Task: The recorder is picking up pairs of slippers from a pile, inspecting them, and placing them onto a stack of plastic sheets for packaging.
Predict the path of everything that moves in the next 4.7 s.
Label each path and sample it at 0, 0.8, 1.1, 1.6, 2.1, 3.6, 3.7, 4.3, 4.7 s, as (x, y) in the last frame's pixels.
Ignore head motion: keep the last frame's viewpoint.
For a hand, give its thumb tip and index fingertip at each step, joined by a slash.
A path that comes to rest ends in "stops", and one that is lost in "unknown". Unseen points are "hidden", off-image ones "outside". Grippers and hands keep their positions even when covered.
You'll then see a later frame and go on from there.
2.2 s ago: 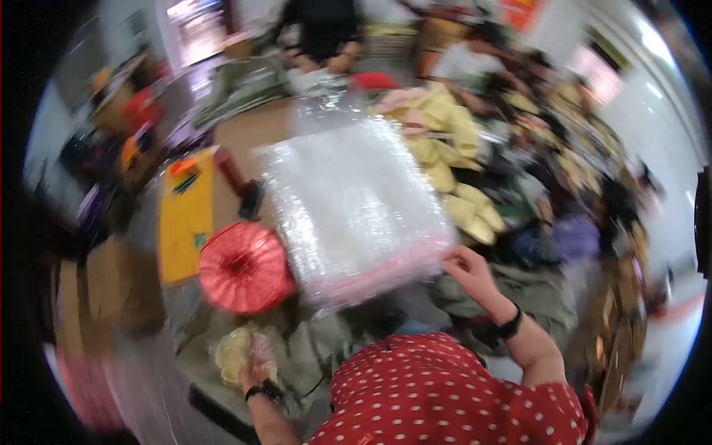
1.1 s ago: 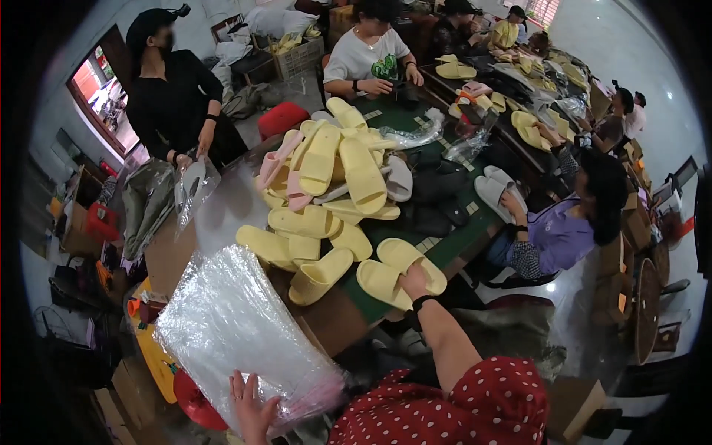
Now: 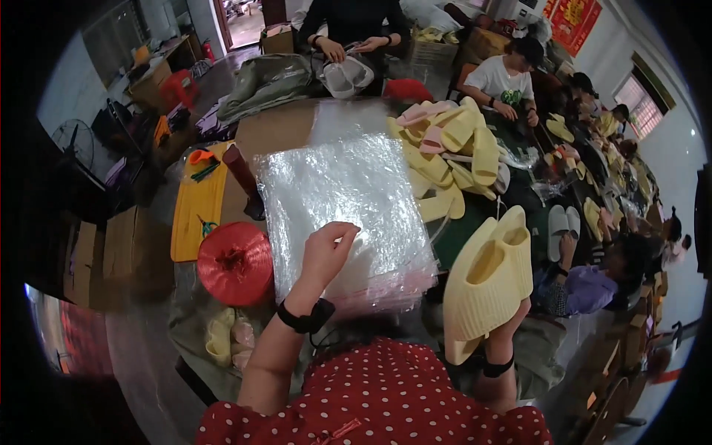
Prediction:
pair of yellow slippers: (489, 280) (393, 258) (354, 217) (348, 217) (354, 216) (235, 318) (224, 330) (234, 334) (234, 334)
pair of light gray slippers: (563, 230) (563, 230) (563, 230) (563, 230) (563, 230) (563, 230) (563, 230) (474, 247) (465, 249)
clear plastic bag: (345, 217) (341, 225) (344, 224) (344, 223) (345, 222) (236, 320) (226, 333) (230, 336) (234, 339)
left hand: (353, 231)/(357, 230) (397, 285)/(410, 260) (384, 299)/(400, 279) (290, 255)/(283, 243) (338, 257)/(318, 249) (249, 327)/(244, 320) (241, 340)/(230, 329) (265, 309)/(253, 298) (357, 280)/(348, 255)
right hand: (503, 286)/(506, 270) (397, 267)/(406, 270) (360, 219)/(365, 217) (399, 311)/(399, 310) (385, 256)/(405, 230) (387, 269)/(388, 257) (368, 271)/(367, 259) (473, 260)/(488, 254) (468, 249)/(477, 245)

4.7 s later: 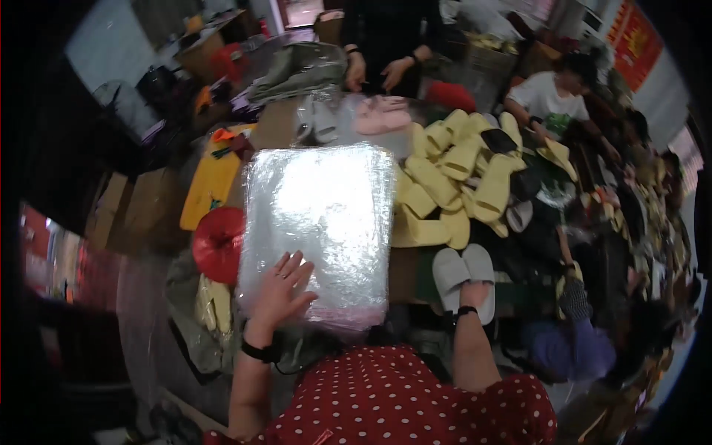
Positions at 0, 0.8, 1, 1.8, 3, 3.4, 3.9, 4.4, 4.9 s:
pair of light gray slippers: (464, 281) (462, 296) (388, 315) (363, 323) (304, 240) stops
clear plastic bag: (318, 231) (312, 231) (307, 232) (292, 241) (293, 249) (303, 246) (299, 249) (302, 248) (304, 237)
left hand: (310, 293)/(309, 267) (317, 295)/(320, 262) (320, 281)/(325, 256) (307, 280)/(318, 259) (275, 304)/(259, 267) (267, 297)/(263, 268) (251, 303)/(255, 281) (257, 324)/(263, 303) (268, 267)/(266, 279)
right hand: (467, 283)/(478, 280) (472, 309)/(484, 292) (404, 329)/(415, 308) (366, 330)/(378, 328) (323, 315)/(328, 299) (373, 298)/(383, 267) (380, 320)/(366, 305) (380, 316)/(384, 311) (386, 278)/(397, 288)

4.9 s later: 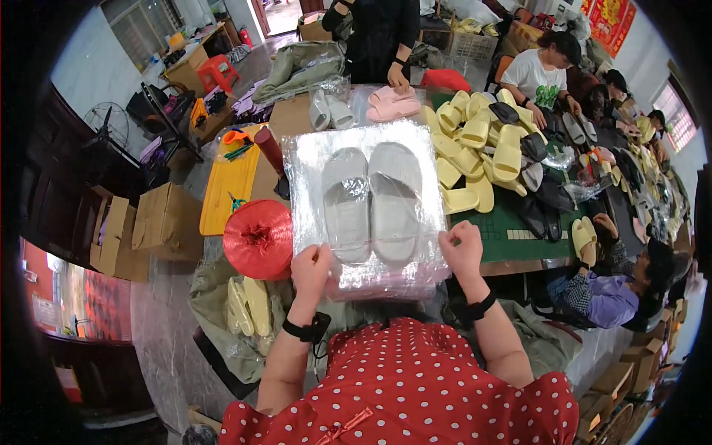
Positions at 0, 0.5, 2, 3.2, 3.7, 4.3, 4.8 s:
pair of light gray slippers: (373, 204) (373, 198) (280, 246) hidden (235, 316) stops
pair of yellow slippers: hidden hidden hidden (512, 157) (508, 140) (509, 228) (475, 242)
clear plastic bag: (366, 202) (369, 200) (296, 237) hidden hidden (235, 317) (235, 317)
left hand: (323, 244)/(321, 259) (341, 246)/(327, 231) (295, 294)/(300, 276) (252, 288)/(236, 274) (354, 260)/(344, 237) stops
right hand: (442, 236)/(453, 243) (387, 253)/(387, 242) (320, 279)/(326, 251) (487, 234)/(490, 229) (490, 158)/(499, 143) (483, 232)/(492, 224) (453, 262)/(454, 245)

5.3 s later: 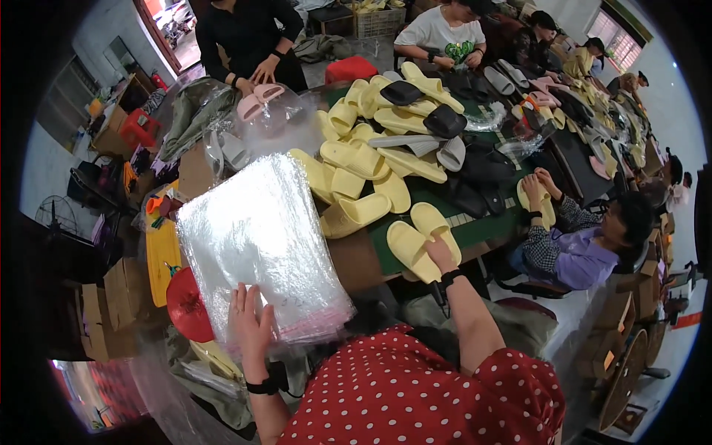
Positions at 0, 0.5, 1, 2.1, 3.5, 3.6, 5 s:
pair of yellow slippers: (424, 241) (438, 239) (426, 249) (362, 351) (233, 286) (231, 280) (212, 273)
clear plastic bag: (261, 251) (261, 251) (261, 251) (250, 261) (236, 277) (234, 275) (237, 264)
left hand: (267, 308)/(254, 288) (276, 297)/(264, 276) (277, 338)/(258, 300) (262, 314)/(267, 301) (268, 369)/(283, 355) (264, 372)/(279, 359) (214, 329)/(222, 326)
right hand: (421, 242)/(432, 235) (445, 240)/(446, 235) (450, 249)/(451, 243) (406, 331)/(414, 310) (268, 273)/(266, 267) (260, 266)/(261, 258) (313, 253)/(310, 251)

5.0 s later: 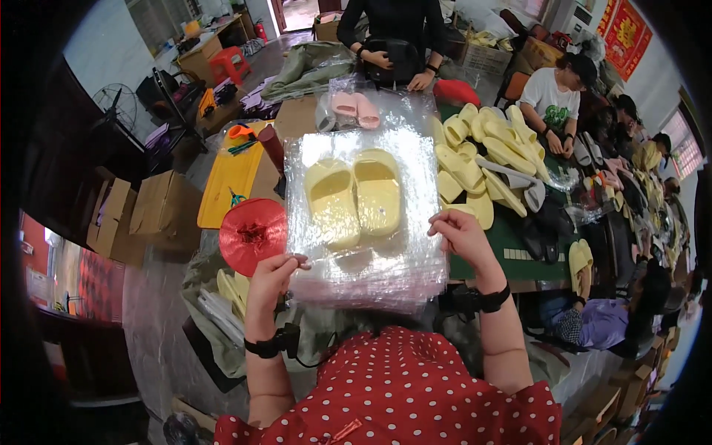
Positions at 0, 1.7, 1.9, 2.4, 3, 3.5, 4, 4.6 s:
pair of yellow slippers: (354, 198) (322, 188) (199, 291) (244, 288) (231, 292) stops
pair of yellow slippers: hidden hidden hidden hidden hidden (445, 216) (439, 219) (499, 210)
clear plastic bag: (363, 206) (327, 188) (203, 293) (245, 290) (232, 294) stops
left hand: (295, 261)/(303, 261) (309, 259)/(306, 238) (218, 321)/(207, 317) (251, 308)/(247, 302) (258, 317)/(235, 308) (346, 267)/(341, 240) (370, 273)/(361, 242) (370, 270)/(360, 240)
right hand: (436, 224)/(429, 222) (360, 262)/(365, 229) (378, 242)/(378, 225) (396, 259)/(396, 252) (423, 257)/(420, 252) (469, 233)/(476, 228) (425, 232)/(424, 229) (506, 218)/(496, 210)

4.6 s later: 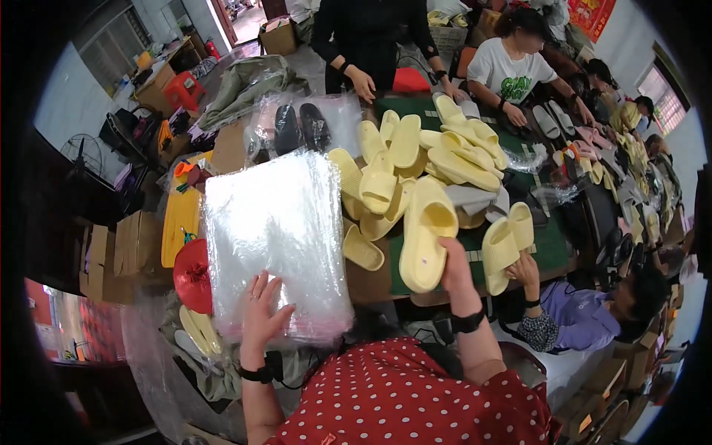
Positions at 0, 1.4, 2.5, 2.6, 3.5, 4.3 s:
pair of yellow slippers: (427, 231) (250, 287) (299, 242) (320, 242) (389, 338) (321, 342)
clear plastic bag: (278, 245) (278, 245) (278, 245) (278, 245) (278, 249) (262, 252)
left hand: (291, 309)/(277, 280) (224, 271)/(231, 268) (270, 314)/(261, 283) (272, 319)/(266, 288) (281, 324)/(285, 291) (271, 308)/(282, 290)
right hand: (440, 238)/(429, 228) (247, 318)/(248, 303) (304, 235)/(319, 235) (330, 230)/(345, 235) (405, 338)/(416, 324) (326, 343)/(338, 339)

